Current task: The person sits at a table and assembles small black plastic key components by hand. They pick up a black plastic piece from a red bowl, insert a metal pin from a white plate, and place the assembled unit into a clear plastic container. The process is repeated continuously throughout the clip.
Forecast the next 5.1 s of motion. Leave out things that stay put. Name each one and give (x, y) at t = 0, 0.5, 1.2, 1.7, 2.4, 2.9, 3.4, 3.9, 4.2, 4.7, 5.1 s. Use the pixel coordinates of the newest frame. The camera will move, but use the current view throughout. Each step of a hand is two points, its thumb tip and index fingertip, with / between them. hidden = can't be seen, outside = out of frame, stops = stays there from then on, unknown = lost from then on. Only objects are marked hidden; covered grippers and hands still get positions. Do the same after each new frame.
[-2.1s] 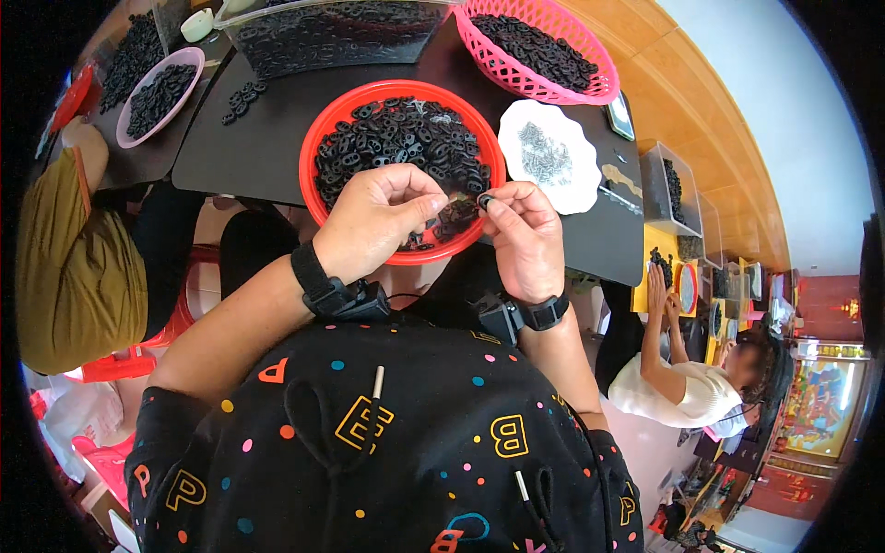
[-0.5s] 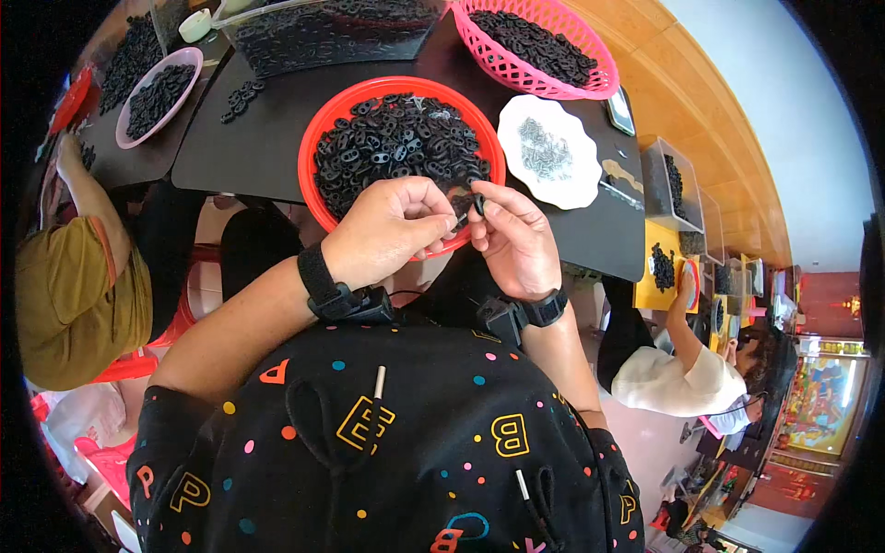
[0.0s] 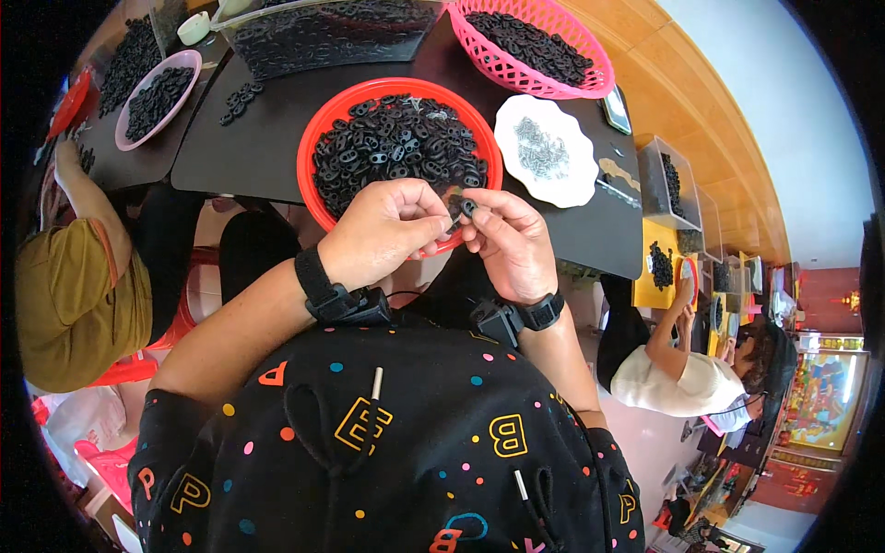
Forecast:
black oval plastic piece: (467, 207) (462, 209) (465, 206) (461, 208) (451, 203) (456, 210) (457, 223) (460, 228) (463, 229) (448, 226) (447, 221)
left hand: (447, 220)/(445, 225) (449, 222)/(446, 227) (451, 219)/(448, 224) (446, 218)/(448, 220) (441, 211)/(449, 188) (442, 204)/(448, 209) (446, 216)/(446, 230) (448, 222)/(449, 235) (451, 225)/(450, 241) (438, 221)/(443, 225) (433, 214)/(438, 222)
right hand: (480, 214)/(472, 192) (475, 216)/(465, 196) (476, 213)/(469, 193) (468, 213)/(462, 196) (445, 226)/(450, 190) (448, 230)/(458, 195) (450, 234)/(458, 207) (452, 236)/(461, 214) (453, 236)/(457, 221) (441, 242)/(446, 204) (445, 239)/(450, 207)

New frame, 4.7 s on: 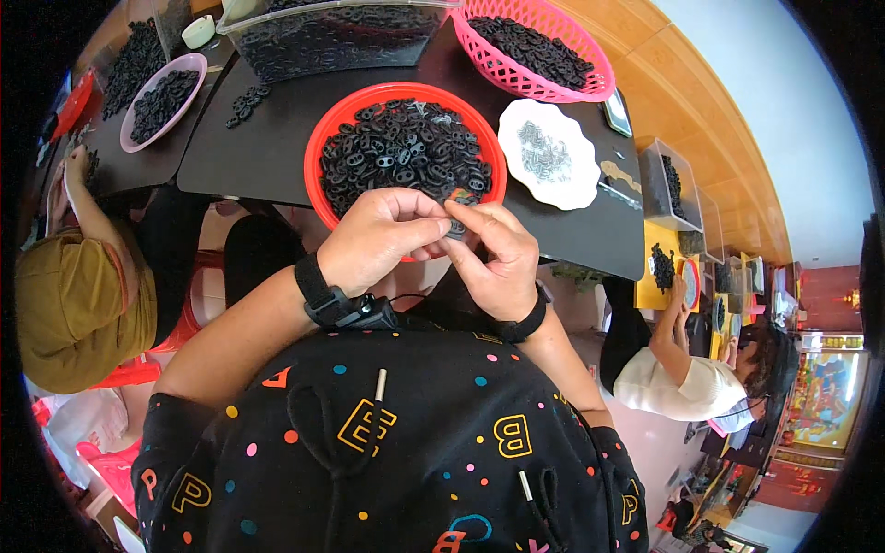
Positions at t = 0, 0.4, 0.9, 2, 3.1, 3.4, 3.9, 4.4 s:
left hand: (444, 223)/(450, 227) (440, 216)/(444, 224) (415, 196)/(429, 191) (411, 235)/(400, 226) (403, 197)/(405, 197) (397, 192)/(403, 183) (435, 207)/(435, 214) (436, 202)/(439, 210)
right hand: (448, 244)/(452, 206) (451, 241)/(456, 209) (455, 245)/(452, 226) (452, 202)/(454, 196) (429, 238)/(425, 234) (430, 224)/(430, 219) (454, 213)/(457, 208) (458, 219)/(455, 210)

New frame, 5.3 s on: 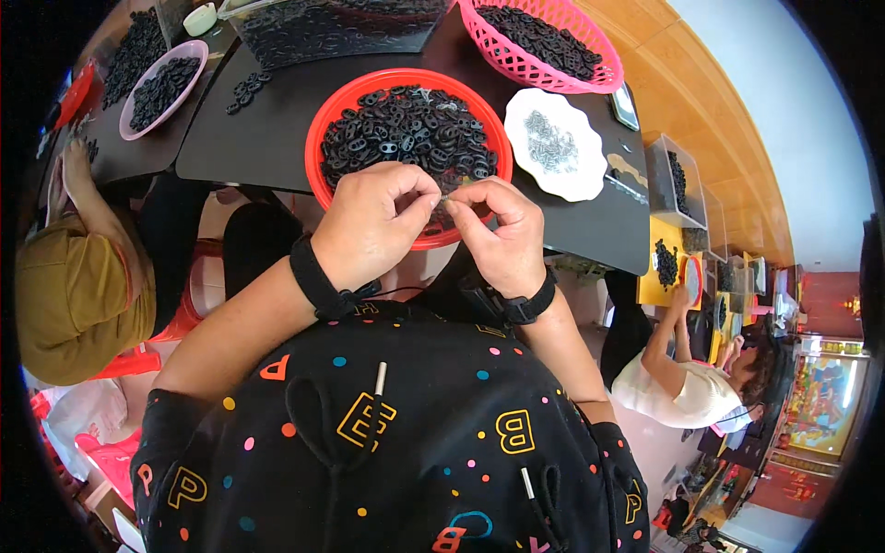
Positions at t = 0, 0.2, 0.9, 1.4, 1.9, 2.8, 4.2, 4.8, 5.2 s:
black oval plastic piece: hidden hidden hidden hidden hidden hidden (476, 181) (460, 193) (464, 196)
left hand: (429, 199)/(430, 196) (427, 199)/(429, 195) (435, 198)/(442, 202) (431, 186)/(443, 177) (435, 185)/(445, 179) (433, 188)/(445, 183) (433, 188)/(439, 188) (442, 190)/(448, 196) (440, 190)/(444, 194)
right hand: (456, 207)/(457, 203) (455, 210)/(459, 206) (455, 206)/(453, 199) (456, 200)/(453, 196) (458, 199)/(456, 197) (452, 196)/(450, 201) (477, 189)/(482, 170) (459, 207)/(458, 184) (458, 207)/(462, 192)

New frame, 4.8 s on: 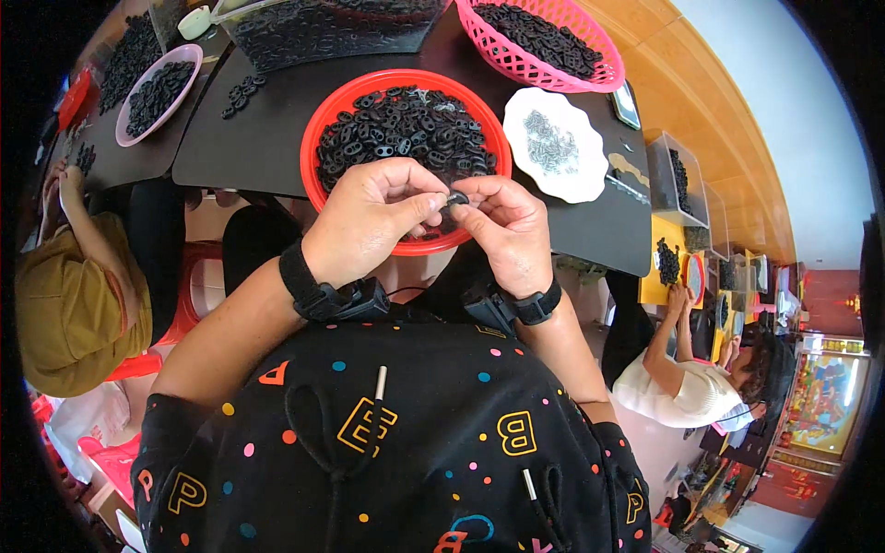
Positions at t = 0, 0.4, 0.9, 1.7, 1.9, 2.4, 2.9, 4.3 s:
left hand: (439, 195)/(445, 201) (437, 195)/(441, 199) (440, 204)/(444, 204) (438, 209)/(444, 211) (442, 214)/(444, 215) (441, 209)/(443, 213) (443, 209)/(449, 198) (434, 199)/(443, 208)
right hand: (457, 211)/(456, 188) (456, 212)/(460, 197) (453, 214)/(452, 203) (470, 205)/(470, 185) (468, 206)/(468, 188) (462, 207)/(463, 192) (459, 206)/(455, 188) (442, 225)/(447, 194)

